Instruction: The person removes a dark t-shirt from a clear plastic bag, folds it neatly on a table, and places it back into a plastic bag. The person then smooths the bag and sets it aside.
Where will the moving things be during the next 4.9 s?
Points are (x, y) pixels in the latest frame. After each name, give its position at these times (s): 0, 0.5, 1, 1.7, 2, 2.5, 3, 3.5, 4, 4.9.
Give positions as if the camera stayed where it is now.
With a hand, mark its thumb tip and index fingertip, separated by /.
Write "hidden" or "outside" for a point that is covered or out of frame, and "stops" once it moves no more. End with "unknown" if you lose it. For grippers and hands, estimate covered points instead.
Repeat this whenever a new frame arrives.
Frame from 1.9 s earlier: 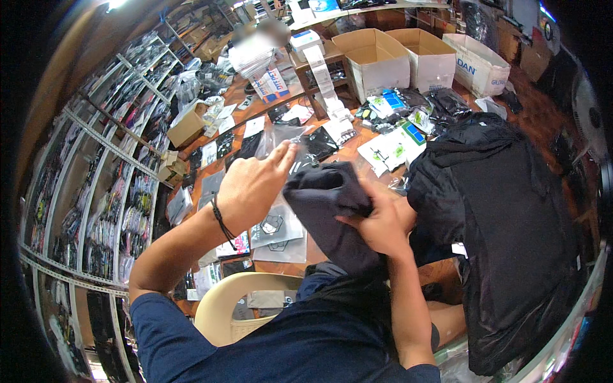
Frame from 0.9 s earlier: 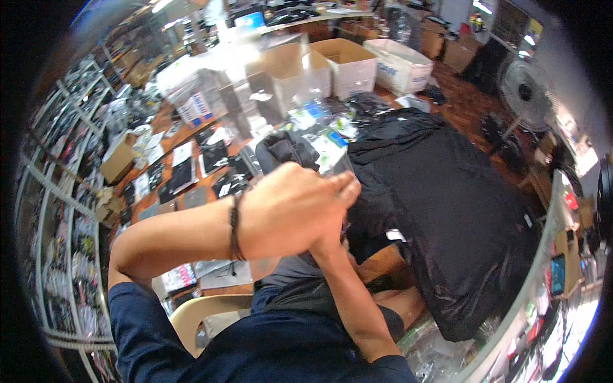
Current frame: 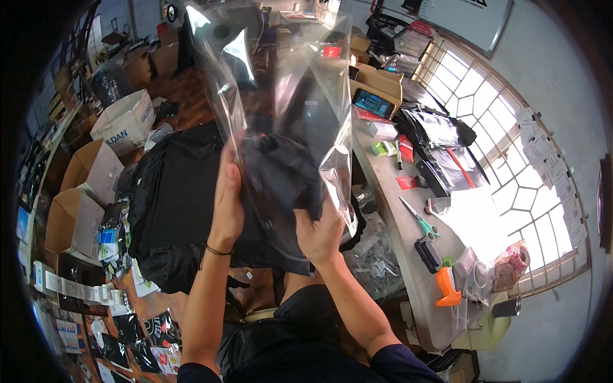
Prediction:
dark gray t-shirt: (282, 182) (285, 214) (274, 209) (276, 212) (271, 213) (274, 217) (273, 233) (264, 251) (264, 254) (258, 289)
clear plastic bag: (278, 120) (236, 154) (231, 160) (235, 172) (231, 165) (232, 168) (219, 187) (186, 220) (199, 240) (205, 300)
left hand: (228, 163)/(244, 135) (226, 174)/(239, 168) (221, 167)/(220, 175) (233, 181)/(204, 181) (234, 185)/(202, 183) (228, 188)/(213, 184) (208, 211)/(202, 202) (201, 240)/(224, 228) (202, 253)/(224, 238) (196, 276)/(232, 265)
right hand: (296, 200)/(309, 176) (254, 186)/(270, 150) (272, 209)/(263, 187) (246, 256)/(246, 237) (258, 217)/(267, 184) (296, 251)/(312, 235) (299, 243)/(294, 238) (294, 261)/(293, 240) (283, 260)/(279, 232) (286, 291)/(273, 258)

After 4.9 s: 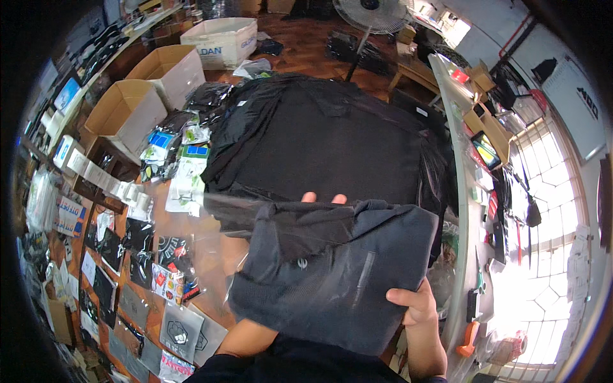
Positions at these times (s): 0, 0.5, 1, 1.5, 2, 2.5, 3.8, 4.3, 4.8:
dark gray t-shirt: (335, 273) (385, 293) (412, 242) (436, 216) (419, 242) (396, 267) (401, 170) stops
clear plastic bag: (278, 263) (283, 304) (323, 278) (360, 281) (366, 281) (344, 293) (294, 256) (375, 249) (528, 217)
left hand: (279, 234)/(326, 241) (226, 270)/(305, 257) (332, 291)/(346, 211) (341, 282)/(364, 220) (350, 288)/(365, 257) (329, 301)/(347, 264) (333, 246)/(337, 214) (441, 213)/(435, 213) (389, 162)/(393, 161)
right hand: (388, 295)/(384, 257) (433, 314)/(426, 261) (452, 285)/(452, 229) (489, 251)/(480, 183) (473, 257)/(459, 220) (435, 282)/(417, 245) (418, 274)/(426, 204) (457, 222)/(450, 223) (532, 264)/(530, 260)

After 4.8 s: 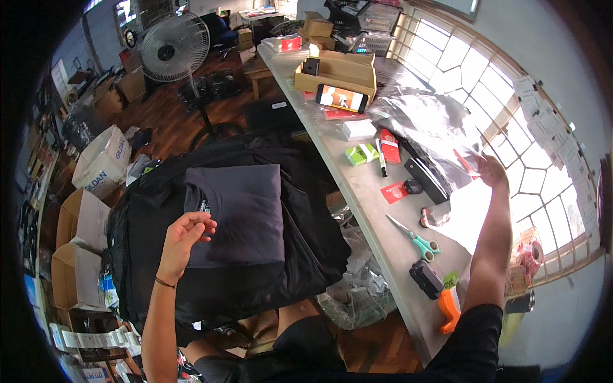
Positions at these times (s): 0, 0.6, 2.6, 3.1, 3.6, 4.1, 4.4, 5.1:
dark gray t-shirt: (235, 214) (224, 218) (81, 291) (101, 271) (126, 296) (199, 225) (185, 229) (196, 219)
clear plastic bag: (426, 129) (424, 146) (424, 146) (424, 146) (424, 146) (424, 146) hidden hidden
left hand: (202, 224)/(209, 217) (205, 247)/(199, 229) unknown
right hand: (476, 160)/(471, 157) (486, 170)/(481, 174) (163, 319)/(151, 279) (170, 339)/(150, 318) (362, 203)/(348, 185) (275, 192)/(265, 169) (284, 198)/(274, 183) (260, 132)/(258, 126)

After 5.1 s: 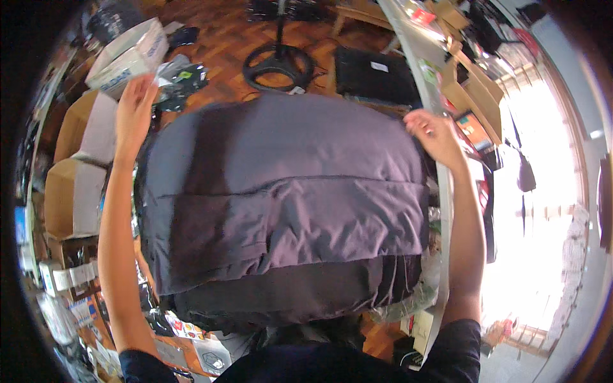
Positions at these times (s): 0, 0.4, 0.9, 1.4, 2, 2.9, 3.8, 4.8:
dark gray t-shirt: (287, 187) (305, 191) (296, 193) (267, 237) (278, 270) (270, 167) (297, 98) outside
left hand: (150, 86)/(150, 84) (201, 264)/(203, 236) (190, 249)/(189, 233) (128, 307)/(134, 297) outside (119, 211)/(159, 219) unknown
right hand: (408, 130)/(405, 120) (403, 195)/(408, 177) (430, 245)/(437, 235) (446, 276)/(446, 265) (438, 322)/(440, 310) (441, 192)/(437, 184) (586, 147)/(582, 125) (543, 48)/(542, 41)

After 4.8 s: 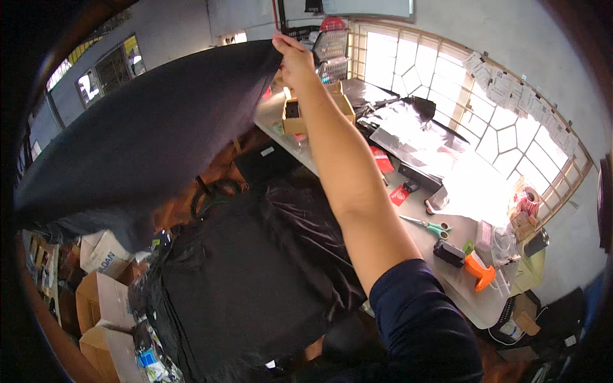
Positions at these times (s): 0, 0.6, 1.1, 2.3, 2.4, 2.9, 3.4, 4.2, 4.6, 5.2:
dark gray t-shirt: (153, 144) (250, 278) (243, 286) (248, 290) (247, 294) (245, 295) (227, 306) (210, 320) (232, 301) (250, 291)
left hand: (42, 228)/(44, 222) outside outside outside outside outside outside outside outside (233, 341)/(216, 322)
right hand: (273, 41)/(272, 37) (355, 230)/(354, 223) (364, 249)/(365, 235) (374, 253)/(376, 245) (385, 249)/(386, 241) (382, 262)/(382, 250) (335, 229)/(335, 223) (176, 281)/(180, 266) (191, 269)/(188, 256) (321, 276)/(310, 253)

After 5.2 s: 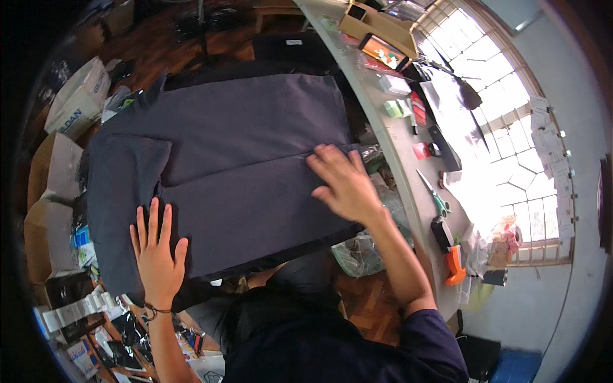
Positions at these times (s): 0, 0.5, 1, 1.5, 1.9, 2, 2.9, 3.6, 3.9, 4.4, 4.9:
dark gray t-shirt: (225, 177) (211, 178) (200, 167) (178, 189) (185, 187) (185, 187) (223, 179) (190, 185) (208, 195) (182, 207) (183, 213)
left hand: (180, 237)/(167, 206) (153, 247)/(129, 223) (146, 241)/(156, 225) (87, 240)/(95, 226) (106, 263)/(96, 229) (106, 264)/(97, 232) (98, 149)/(95, 161) (68, 158)/(70, 165) (109, 258)/(103, 253) (113, 253)/(105, 242) (91, 254)/(93, 243)
right hand: (315, 190)/(313, 159) (324, 158)/(327, 144) (157, 144)/(165, 120) (166, 265)/(149, 266) (181, 270)/(163, 266) (183, 269)/(164, 265) (318, 91)/(317, 81) (387, 114)/(385, 103) (349, 136)/(344, 123) (129, 167)/(121, 151) (269, 222)/(262, 222)

